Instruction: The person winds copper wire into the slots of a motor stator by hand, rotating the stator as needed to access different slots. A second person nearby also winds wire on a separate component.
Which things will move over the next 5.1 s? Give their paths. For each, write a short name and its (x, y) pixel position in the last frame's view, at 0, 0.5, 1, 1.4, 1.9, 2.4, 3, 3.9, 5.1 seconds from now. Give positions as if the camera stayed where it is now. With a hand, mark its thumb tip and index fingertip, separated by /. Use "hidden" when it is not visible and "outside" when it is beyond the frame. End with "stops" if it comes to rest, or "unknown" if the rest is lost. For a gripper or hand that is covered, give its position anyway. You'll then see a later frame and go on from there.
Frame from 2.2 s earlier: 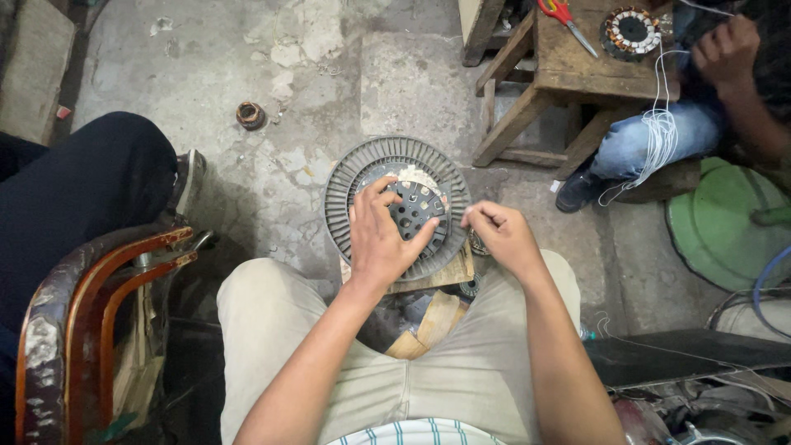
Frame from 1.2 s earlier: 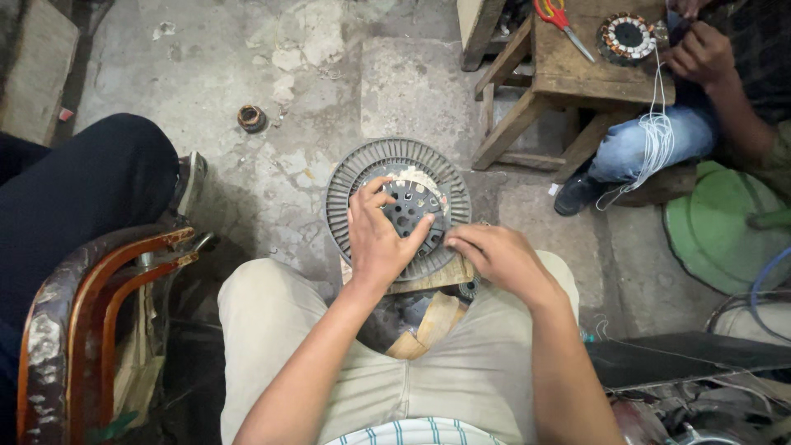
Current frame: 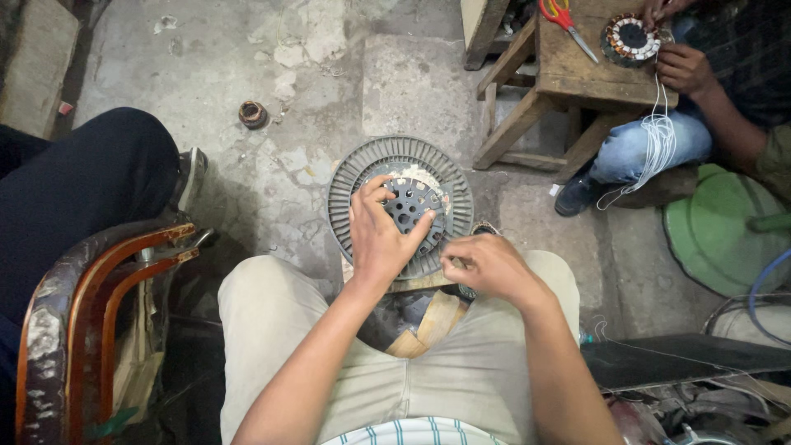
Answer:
thin copper wire: (444, 257) (467, 251) (435, 240) (456, 242) (460, 257) (474, 265) (456, 254) (461, 212) (458, 242)
right hand: (448, 267)/(450, 263) (471, 257)/(477, 255) (438, 249)/(444, 251) (460, 244)/(459, 253) (468, 270)/(480, 268) (481, 275)/(492, 276) (459, 256)/(464, 261) (471, 207)/(462, 216) (466, 248)/(462, 242)

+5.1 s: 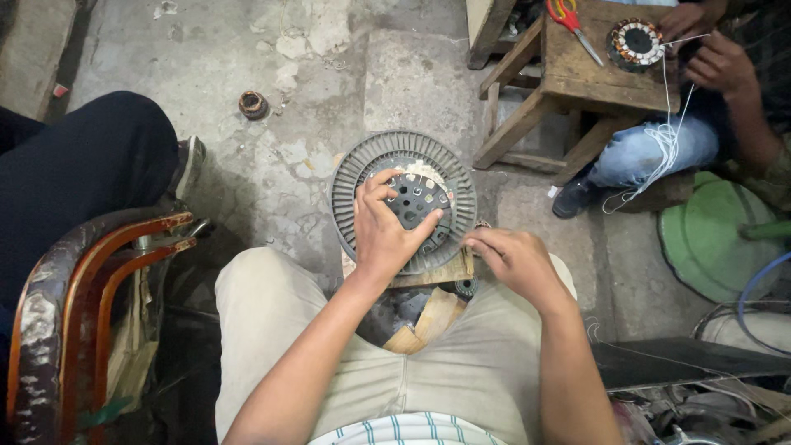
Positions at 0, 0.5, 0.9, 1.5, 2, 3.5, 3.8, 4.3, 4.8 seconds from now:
thin copper wire: (463, 240) (456, 261) (466, 251) (449, 245) (468, 225) (432, 233) (440, 225) (454, 211) (473, 220)
right hand: (471, 245)/(467, 239) (467, 268)/(460, 260) (481, 257)/(473, 249) (458, 244)/(453, 244) (478, 233)/(471, 243) (452, 229)/(446, 241) (460, 217)/(446, 235) (489, 196)/(472, 208) (475, 223)/(477, 227)

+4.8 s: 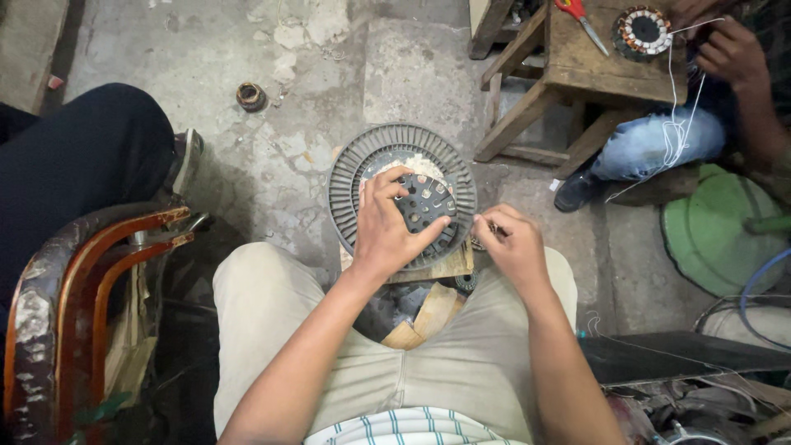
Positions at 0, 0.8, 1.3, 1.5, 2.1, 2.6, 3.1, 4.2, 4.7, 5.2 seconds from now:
thin copper wire: (473, 219) (453, 238) (471, 200) (456, 218) (475, 244) (462, 254) (457, 240) (435, 208) (464, 212) (473, 211)
left hand: (446, 219)/(403, 189) (441, 216)/(390, 188) (445, 224)/(393, 192) (442, 224)/(387, 190) (440, 213)/(388, 187) (441, 213)/(389, 188) (440, 211)/(388, 189) (427, 200)/(393, 189) (440, 215)/(396, 188) (442, 215)/(394, 191)
right hand: (476, 222)/(478, 225) (457, 243)/(459, 242) (475, 204)/(473, 204) (441, 231)/(441, 222) (475, 250)/(480, 250) (465, 258)/(473, 261) (469, 244)/(463, 243) (452, 210)/(439, 211) (477, 208)/(466, 212) (476, 215)/(476, 212)

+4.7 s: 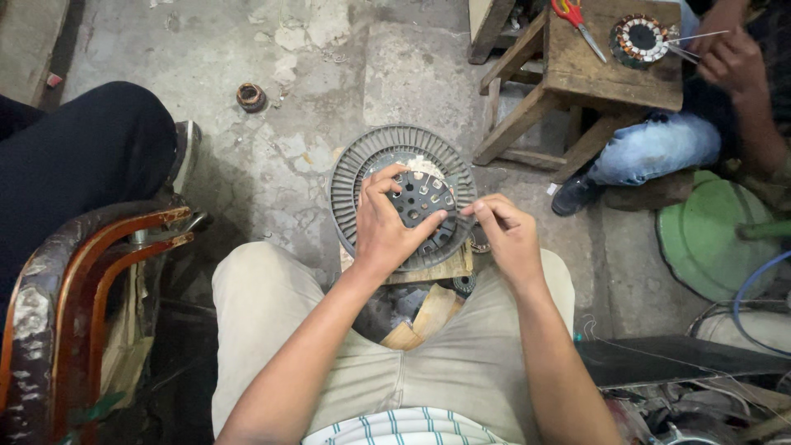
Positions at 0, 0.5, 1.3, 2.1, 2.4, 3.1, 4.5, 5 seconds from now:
dark round slotted motor stator: (417, 206) (417, 208) (417, 208) (416, 207) (417, 206) (417, 205) (411, 211) (398, 227)
thin copper wire: (463, 211) (473, 210) (455, 233) (451, 237) (455, 236) (456, 230) (437, 209) (420, 217)
left hand: (440, 214)/(396, 187) (442, 214)/(394, 190) (442, 213)/(393, 189) (442, 211)/(394, 187) (441, 212)/(394, 187) (441, 210)/(394, 186) (427, 210)/(394, 190) (412, 221)/(382, 199)
right hand: (476, 207)/(465, 212) (476, 215)/(475, 212) (461, 239)/(463, 230) (458, 243)/(458, 234) (461, 241)/(459, 234) (466, 236)/(461, 228) (446, 214)/(440, 209) (429, 222)/(423, 218)

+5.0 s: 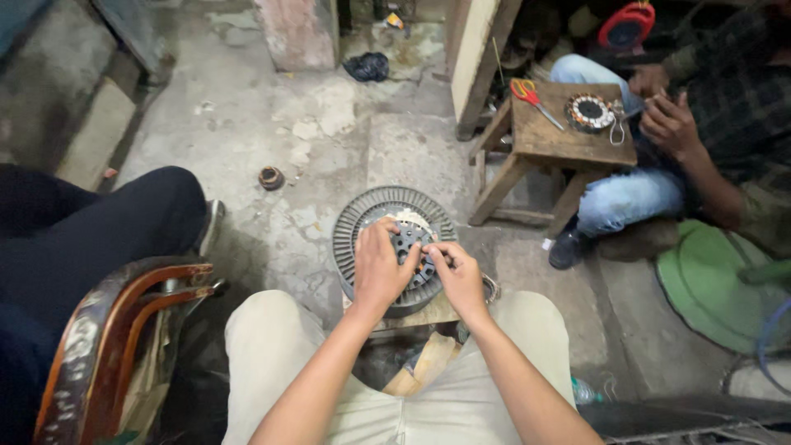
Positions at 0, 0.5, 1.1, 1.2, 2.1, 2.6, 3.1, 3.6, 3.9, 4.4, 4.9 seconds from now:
dark round slotted motor stator: (405, 250) (410, 253) (410, 253) (410, 253) (406, 236) (406, 225) (407, 226) (408, 216) stops
thin copper wire: (424, 248) (433, 238) (438, 238) (437, 240) (431, 233) (435, 230) (433, 232) (431, 230) (430, 234) (435, 227) (449, 219)
left hand: (416, 246)/(393, 228) (425, 241)/(405, 228) (426, 239)/(407, 224) (426, 239)/(407, 223) (421, 229)/(401, 210) (430, 227)/(403, 201) (430, 233)/(405, 197) (425, 229)/(409, 187) stops
right hand: (431, 252)/(426, 250) (441, 241)/(435, 240) (441, 243)/(437, 239) (440, 245)/(436, 240) (438, 237)/(431, 234) (441, 232)/(434, 231) (438, 233)/(432, 232) (437, 234)/(429, 231) (438, 238)/(429, 235) (440, 230)/(435, 226) (453, 223)/(453, 220)

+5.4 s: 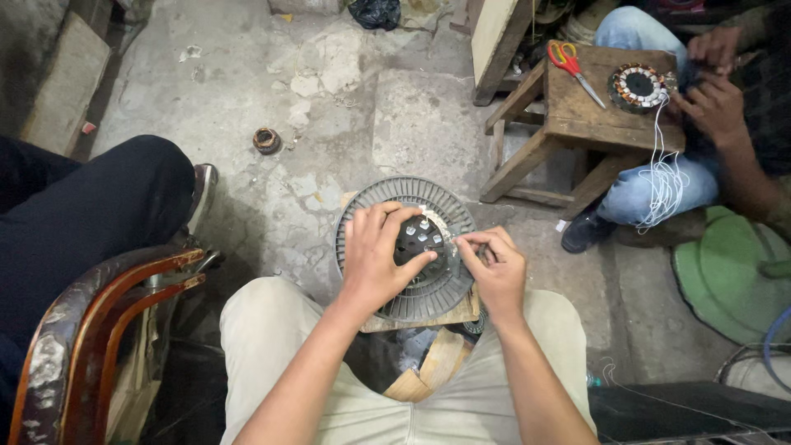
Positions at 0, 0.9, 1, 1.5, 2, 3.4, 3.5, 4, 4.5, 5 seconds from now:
thin copper wire: (455, 240) (442, 255) (438, 256) (434, 247) (450, 240) (412, 260) (425, 251) (442, 241) (447, 238) (441, 253)
left hand: (434, 259)/(416, 212) (425, 249)/(399, 205) (425, 248)/(399, 204) (422, 250)/(409, 203) (427, 257)/(410, 208) (417, 246)/(406, 202) (413, 243)/(405, 201) (427, 253)/(410, 207) (432, 265)/(420, 221) (419, 243)/(395, 202)
right hand: (461, 245)/(462, 239) (450, 262)/(445, 249) (448, 264)/(444, 251) (444, 253)/(436, 247) (454, 244)/(454, 239) (424, 271)/(418, 256) (432, 261)/(427, 248) (448, 246)/(444, 241) (443, 250)/(439, 238) (448, 259)/(446, 248)

